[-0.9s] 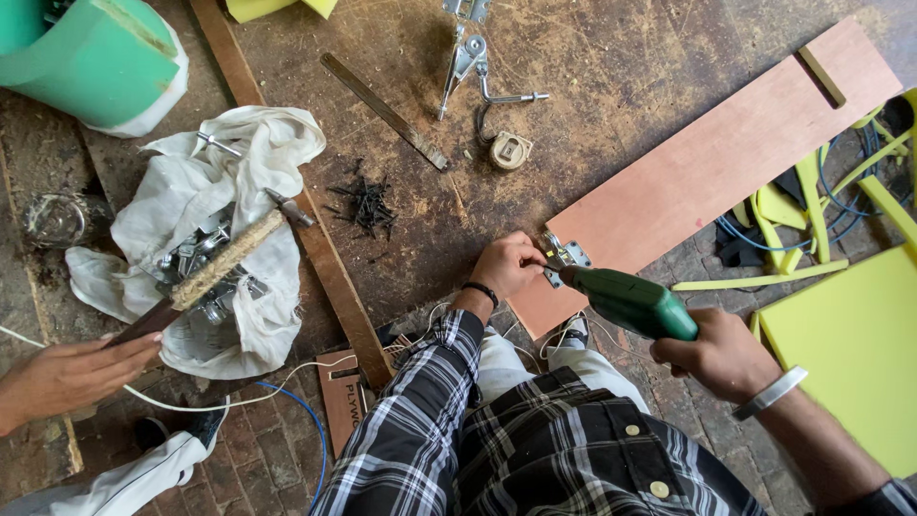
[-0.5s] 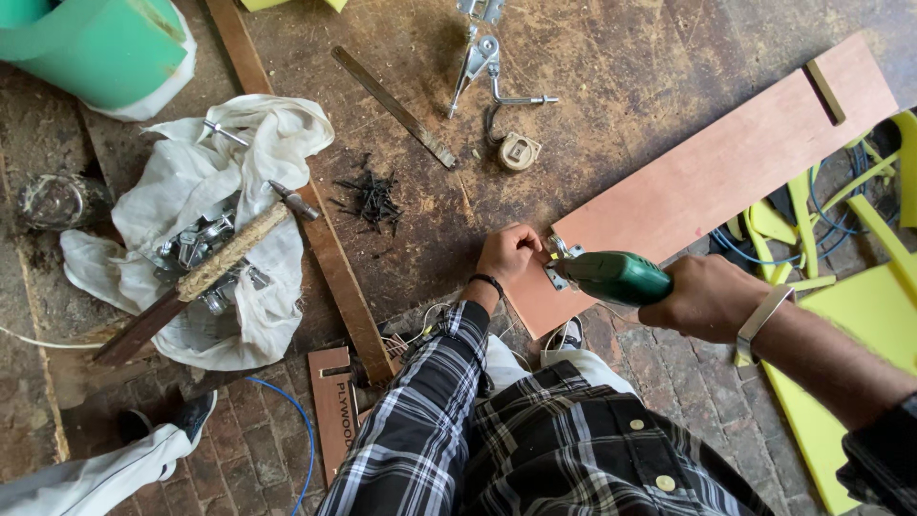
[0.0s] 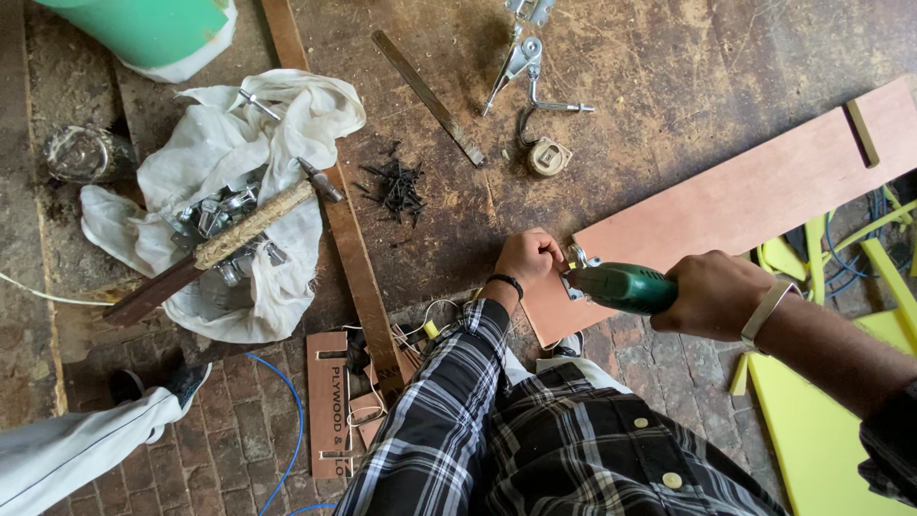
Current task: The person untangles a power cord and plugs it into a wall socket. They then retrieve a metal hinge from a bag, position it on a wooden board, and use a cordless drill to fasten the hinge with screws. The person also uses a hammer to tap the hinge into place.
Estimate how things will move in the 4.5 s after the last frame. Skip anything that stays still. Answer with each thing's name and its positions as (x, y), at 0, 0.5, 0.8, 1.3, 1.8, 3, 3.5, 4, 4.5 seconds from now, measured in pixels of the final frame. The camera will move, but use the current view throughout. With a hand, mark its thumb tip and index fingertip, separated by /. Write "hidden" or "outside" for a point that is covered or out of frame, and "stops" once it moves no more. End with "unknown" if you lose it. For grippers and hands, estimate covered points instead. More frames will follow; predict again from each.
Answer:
green power drill: (630, 288) (646, 292) (725, 363) (695, 331) (704, 326) (753, 148) stops
long pink slotted plywood board: (731, 204) (731, 204) (731, 204) (738, 200) (757, 185) (649, 83) (650, 65) (703, 40) (698, 41)
wooden-handled hammer: (226, 244) (226, 244) (226, 244) (226, 244) (226, 244) (226, 244) (229, 253) (526, 129) (667, 179)
left hand: (543, 253)/(556, 257) (535, 250)/(550, 254) (520, 248)/(535, 254) (527, 266)/(514, 243) (527, 301)/(513, 255) (493, 190)/(486, 166) (289, 231)/(285, 209) (498, 105)/(494, 100) (462, 200)/(460, 186)
right hand: (660, 325)/(675, 312) (681, 330)/(679, 316) (742, 403)/(716, 384) (706, 367)/(686, 357) (717, 362)/(693, 347) (521, 196)/(513, 154) (489, 231)/(483, 159) (500, 198)/(496, 154) (612, 220)/(612, 191)

